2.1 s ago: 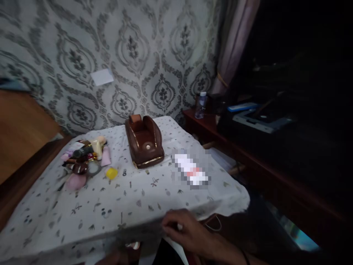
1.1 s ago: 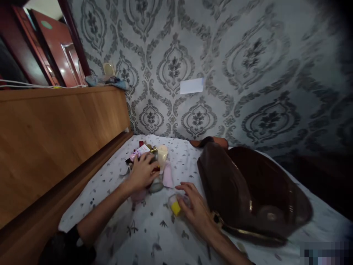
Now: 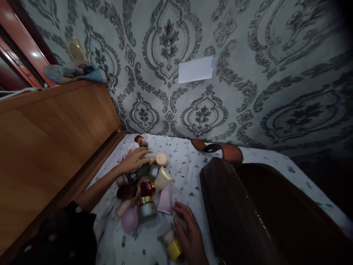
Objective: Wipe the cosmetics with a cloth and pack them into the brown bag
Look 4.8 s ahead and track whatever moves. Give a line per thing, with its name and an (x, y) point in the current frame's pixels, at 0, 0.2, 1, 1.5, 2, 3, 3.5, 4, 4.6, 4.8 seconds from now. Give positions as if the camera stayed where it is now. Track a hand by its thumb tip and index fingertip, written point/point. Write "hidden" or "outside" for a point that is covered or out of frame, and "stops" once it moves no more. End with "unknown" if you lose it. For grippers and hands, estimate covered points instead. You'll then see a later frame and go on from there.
red jar with rose-gold lid: (138, 139) (138, 139) (140, 136) (144, 142) (173, 208) (174, 181) (177, 214) (178, 204) (173, 203) (171, 202)
white wiping cloth: hidden hidden hidden (105, 218) (105, 218) (103, 204) (95, 220) (108, 228) (123, 237) (135, 243)
small jar with yellow lid: (172, 245) (172, 245) (172, 245) (177, 228) (167, 221) (150, 207) stops
cream tube with white cap: (163, 178) (166, 183) (174, 172) stops
left hand: (148, 162)/(151, 155) (152, 193)/(160, 177) (144, 140)/(142, 137) (136, 153)/(136, 146) (149, 250)/(154, 220) (108, 196)/(111, 183) (95, 205)/(100, 202) (138, 225)/(145, 210) (125, 207)/(127, 209) (138, 221)/(140, 211)
right hand: (176, 218)/(171, 211) (178, 217)/(174, 211) (161, 241)/(157, 224) (165, 220)/(163, 213) (147, 243)/(156, 211) (143, 216)/(157, 195) outside/(158, 236) (159, 262)/(165, 234) outside/(164, 240) outside/(164, 235)

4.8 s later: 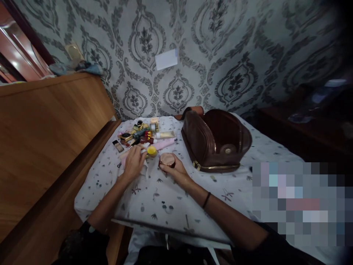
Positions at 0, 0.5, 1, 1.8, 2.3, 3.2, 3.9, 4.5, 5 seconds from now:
red jar with rose-gold lid: (167, 161) (167, 161) (167, 161) (167, 168) (167, 172) (162, 168) (161, 174) (164, 165) (163, 173)
white wiping cloth: (145, 166) (145, 161) (133, 152) (165, 174) (164, 169) (153, 179) (156, 165) (153, 171) (154, 174)
left hand: (144, 153)/(145, 150) (145, 155)/(149, 146) (132, 149)/(135, 144) (158, 179)/(165, 167) (161, 172)/(162, 162) (153, 178)/(156, 175) (156, 162)/(158, 161) (152, 167)/(154, 163) (152, 173)/(157, 167)
right hand: (159, 165)/(163, 157) (160, 165)/(163, 157) (160, 166)/(163, 157) (158, 181)/(161, 170) (160, 180)/(162, 170) (158, 176)/(161, 162) (158, 181)/(156, 167) (159, 175)/(160, 157) (158, 182)/(157, 163)

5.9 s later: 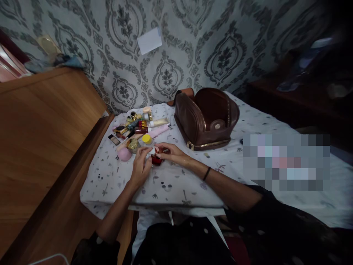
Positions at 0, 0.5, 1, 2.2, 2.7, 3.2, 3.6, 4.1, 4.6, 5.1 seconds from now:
white wiping cloth: (150, 155) (148, 157) (155, 153) (155, 152) (149, 153) (148, 146) (154, 153) (153, 156) (152, 155) (153, 152)
left hand: (149, 157)/(153, 150) (147, 158)/(152, 154) (151, 157)/(156, 152) (151, 160)/(157, 153) (149, 151)/(150, 153) (150, 143)/(150, 146) (152, 157)/(158, 146) (149, 156)/(154, 154) (150, 156)/(153, 156) (152, 154)/(156, 153)
right hand: (156, 156)/(153, 147) (157, 151)/(154, 145) (156, 151)/(155, 143) (159, 146)/(157, 147) (158, 152)/(157, 143) (157, 151)/(155, 144) (158, 146)/(157, 148) (157, 151)/(153, 144) (156, 159)/(153, 149) (156, 153)/(156, 142)

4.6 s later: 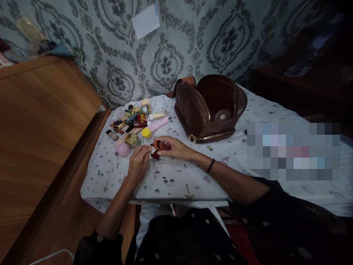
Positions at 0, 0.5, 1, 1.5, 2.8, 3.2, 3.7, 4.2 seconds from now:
red jar with rose-gold lid: (159, 148) (160, 145) (160, 142) (162, 146) (165, 141) (165, 139) (164, 141) (164, 144)
left hand: (150, 151)/(154, 150) (153, 149)/(156, 147) (154, 146)/(157, 145) (156, 148)/(160, 146) (157, 148)/(160, 147) (158, 147)/(160, 146) (158, 149)/(161, 147) (159, 151)/(160, 149)
right hand: (157, 154)/(153, 143) (157, 147)/(156, 137) (160, 146)/(158, 134) (160, 140)/(161, 140) (166, 133)/(167, 140) (161, 142)/(163, 134) (162, 134)/(165, 139) (163, 134)/(163, 142)

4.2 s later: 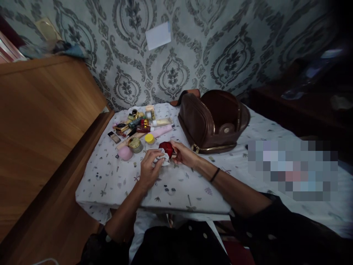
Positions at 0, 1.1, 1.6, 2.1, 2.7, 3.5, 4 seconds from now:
red jar with rose-gold lid: (167, 151) (163, 154) (158, 154) (160, 155) (167, 155) (163, 155) (167, 152)
white wiping cloth: (162, 158) (155, 161) (158, 166) (156, 167) (166, 154) hidden hidden
left hand: (163, 157)/(164, 156) (150, 151)/(151, 150) (156, 153)/(158, 151) (161, 156)/(159, 151) (165, 154)/(168, 151) (157, 149)/(156, 155) (155, 154)/(155, 151)
right hand: (168, 141)/(166, 149) (161, 160)/(159, 151) (160, 162)/(158, 143) (158, 165)/(157, 149) (161, 162)/(162, 154) (161, 165)/(162, 152) (163, 164)/(166, 147)

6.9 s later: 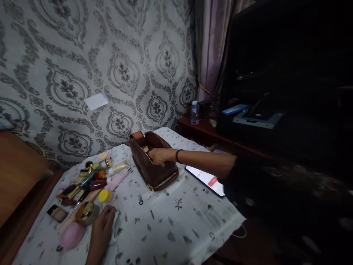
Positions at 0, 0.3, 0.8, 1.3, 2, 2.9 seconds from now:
white wiping cloth: (116, 223) (115, 218) hidden hidden (61, 224) (83, 233)
frosted jar with gold lid: (87, 213) (87, 213) (87, 213) (87, 213) (88, 212) (104, 230)
left hand: (115, 209)/(116, 213) (115, 209)/(116, 213) (116, 211)/(118, 212) (102, 236)/(110, 229) (58, 227)/(65, 219) (77, 244)/(86, 226)

